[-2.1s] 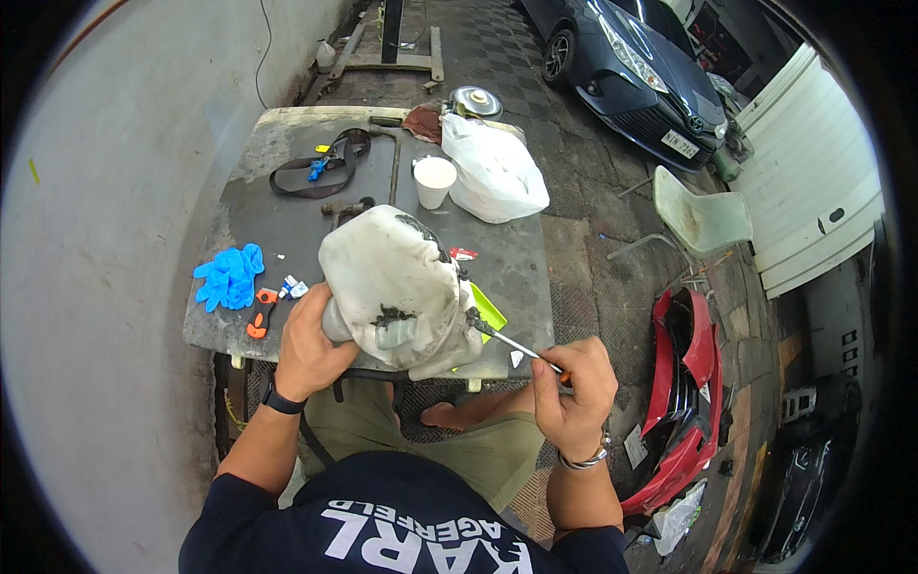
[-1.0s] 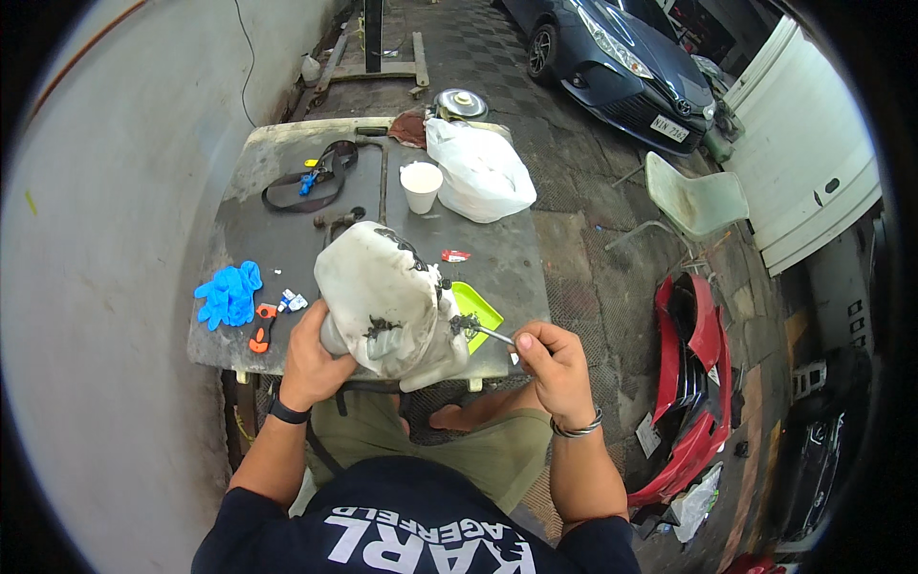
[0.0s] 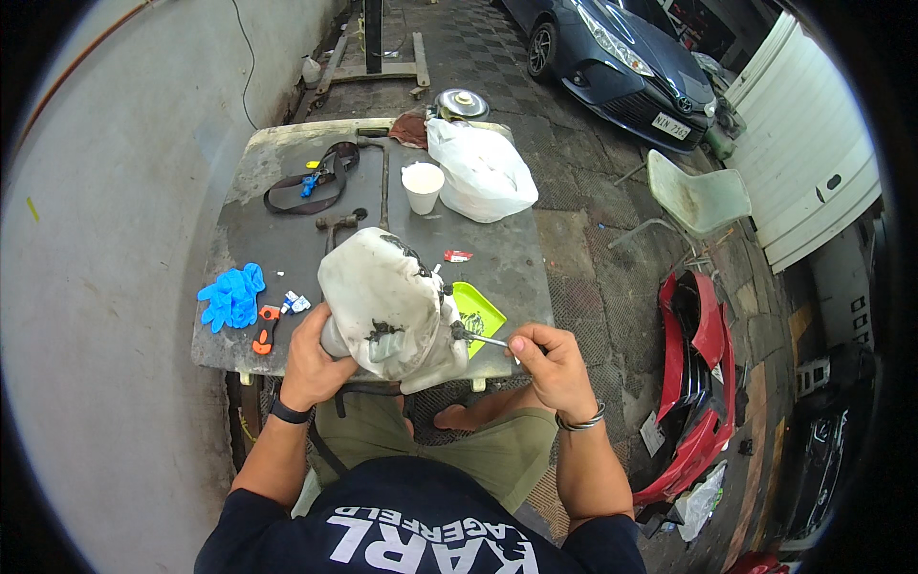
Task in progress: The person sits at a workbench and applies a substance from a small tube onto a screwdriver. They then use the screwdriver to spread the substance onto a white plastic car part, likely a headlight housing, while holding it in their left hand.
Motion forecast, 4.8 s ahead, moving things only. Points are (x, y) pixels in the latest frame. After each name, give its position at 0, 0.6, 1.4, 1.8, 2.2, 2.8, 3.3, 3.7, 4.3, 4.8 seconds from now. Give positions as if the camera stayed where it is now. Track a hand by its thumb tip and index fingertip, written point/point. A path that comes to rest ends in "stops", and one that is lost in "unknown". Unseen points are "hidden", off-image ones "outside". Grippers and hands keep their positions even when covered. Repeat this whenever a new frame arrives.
white plastic reservoir tank with black hose: (389, 309) (387, 309) (384, 307) (380, 306) (376, 305) (364, 331) (334, 319) (310, 322) (327, 293) (370, 287)
screwdriver with orange and black handle: (506, 344) (502, 344) (497, 343) (492, 345) (488, 352) (504, 358) (503, 367) (495, 365) (517, 364) (536, 366)
left hand: (360, 349)/(348, 306) (361, 350)/(350, 308) (363, 350)/(350, 306) (366, 352)/(349, 303) (372, 353)/(352, 303) (363, 359)/(368, 323) (320, 315)/(366, 309) (330, 413)/(376, 365) (340, 336)/(338, 288) (332, 334)/(319, 285)
right hand: (510, 341)/(503, 351) (509, 340)/(501, 352) (504, 338)/(495, 353) (500, 340)/(490, 357) (496, 351)/(487, 358) (520, 356)/(503, 367) (522, 364)/(504, 368) (513, 368)/(499, 371) (536, 365)/(520, 367) (553, 367)/(537, 368)

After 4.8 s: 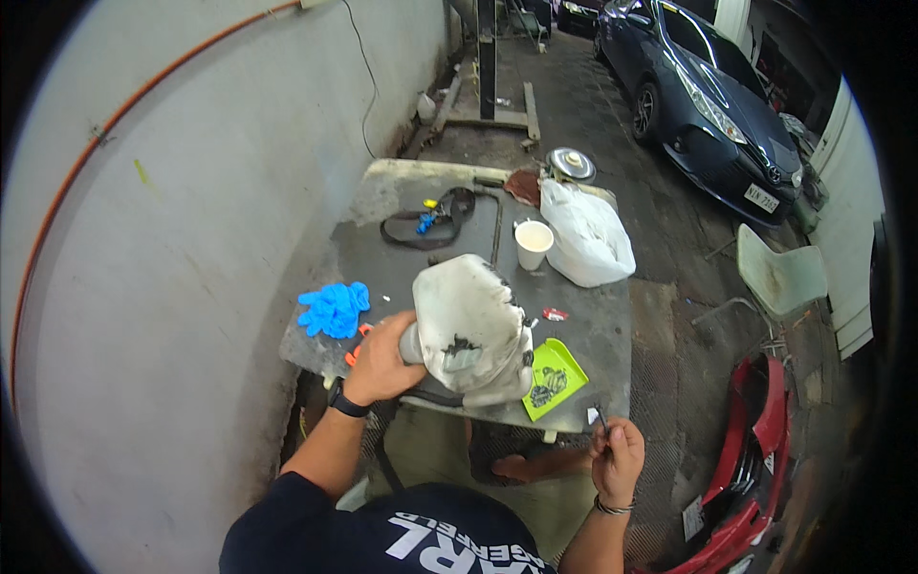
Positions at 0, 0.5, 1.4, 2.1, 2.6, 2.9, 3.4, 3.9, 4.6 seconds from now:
white plastic reservoir tank with black hose: (470, 329) (481, 320) (539, 337) (551, 356) (535, 358) (530, 356) (537, 379) (535, 374) (531, 382)
screwdriver with orange and black handle: (604, 426) (604, 422) (555, 416) (565, 418) (626, 418) (630, 412) (600, 423) (590, 419) (582, 414)
left hand: (426, 364)/(423, 318) (446, 369)/(438, 325) (512, 397)/(503, 352) (513, 406)/(510, 368) (472, 398)/(480, 355) (460, 399)/(474, 353) (461, 398)/(474, 368) (470, 420)/(475, 373) (475, 428)/(476, 381)
right hand: (619, 429)/(604, 429) (612, 433)/(606, 432) (557, 425)/(560, 426) (571, 421)/(564, 427) (632, 421)/(623, 424) (636, 417)/(628, 418) (602, 426)/(602, 427) (594, 423)/(594, 416) (592, 421)/(588, 407)

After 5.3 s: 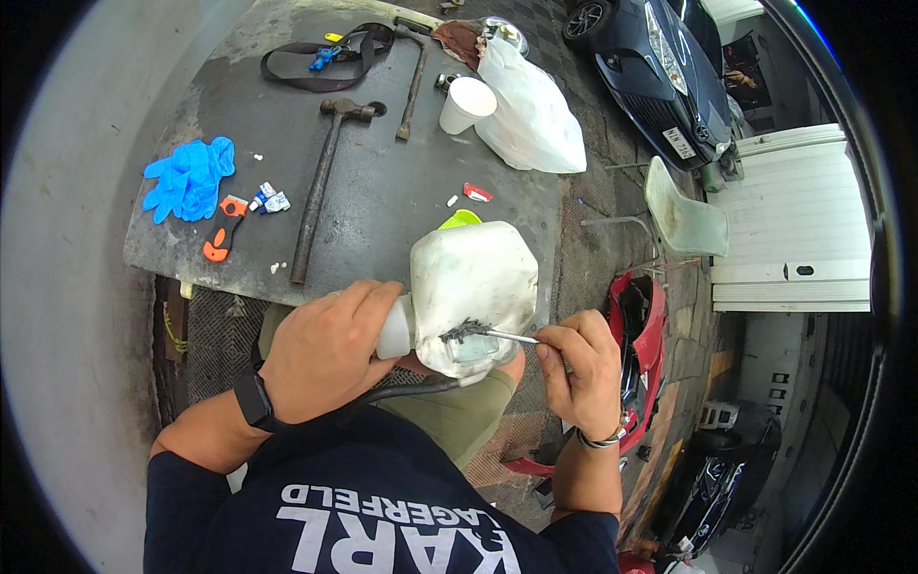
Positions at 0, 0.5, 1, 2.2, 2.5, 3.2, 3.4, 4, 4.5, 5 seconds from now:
white plastic reservoir tank with black hose: (470, 298) (468, 297) (468, 299) (464, 298) (464, 303) (470, 305) (471, 303) (470, 304) (469, 307) (397, 183)
screwdriver with orange and black handle: (528, 340) (539, 333) (532, 334) (528, 334) (525, 338) (540, 337) (545, 339) (536, 337) (533, 340) (582, 305)
left hand: (394, 352)/(397, 291) (388, 350)/(392, 290) (393, 350)/(394, 288) (383, 350)/(387, 289) (380, 350)/(385, 290) (389, 355)/(393, 293) (393, 354)/(395, 288) (397, 354)/(397, 289) (391, 354)/(394, 291) (355, 264)/(339, 202)
right hand: (542, 350)/(543, 336) (554, 342)/(555, 330) (546, 343)/(547, 330) (545, 342)/(543, 329) (545, 346)/(541, 332) (562, 348)/(557, 332) (565, 349)/(562, 334) (550, 347)/(545, 329) (548, 350)/(544, 335) (587, 317)/(586, 307)

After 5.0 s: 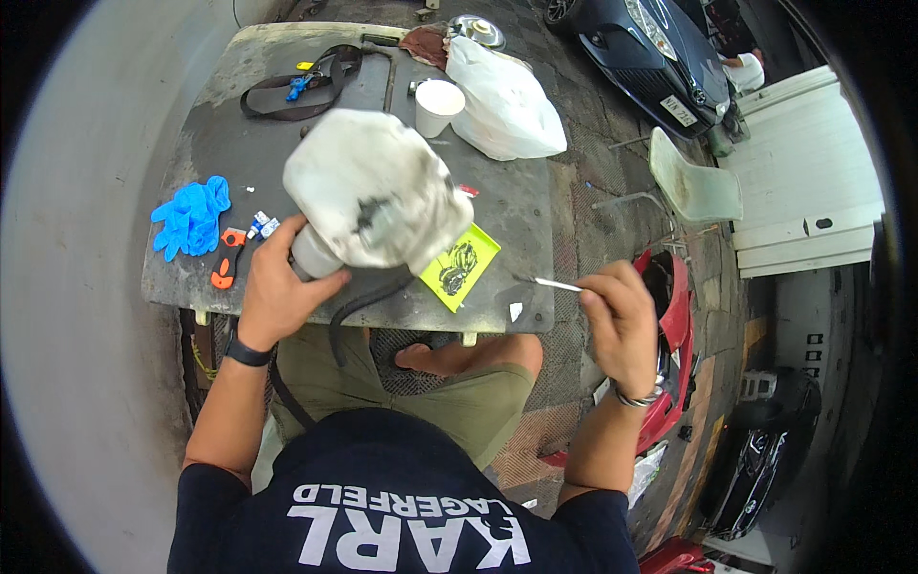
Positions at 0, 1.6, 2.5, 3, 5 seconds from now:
white plastic reservoir tank with black hose: (373, 194) (477, 226) (470, 190) (479, 197) (483, 202)
screwdriver with orange and black handle: (572, 287) (510, 280) (498, 248) (497, 251) (507, 249)
left hand: (344, 276)/(322, 220) (437, 285)/(424, 243) (431, 241)/(425, 212) (446, 245)/(432, 210) (452, 248)/(438, 213)
right hand: (579, 298)/(577, 289) (516, 283)/(506, 278) (509, 250)/(501, 243) (509, 254)/(502, 248) (499, 243)/(500, 231)

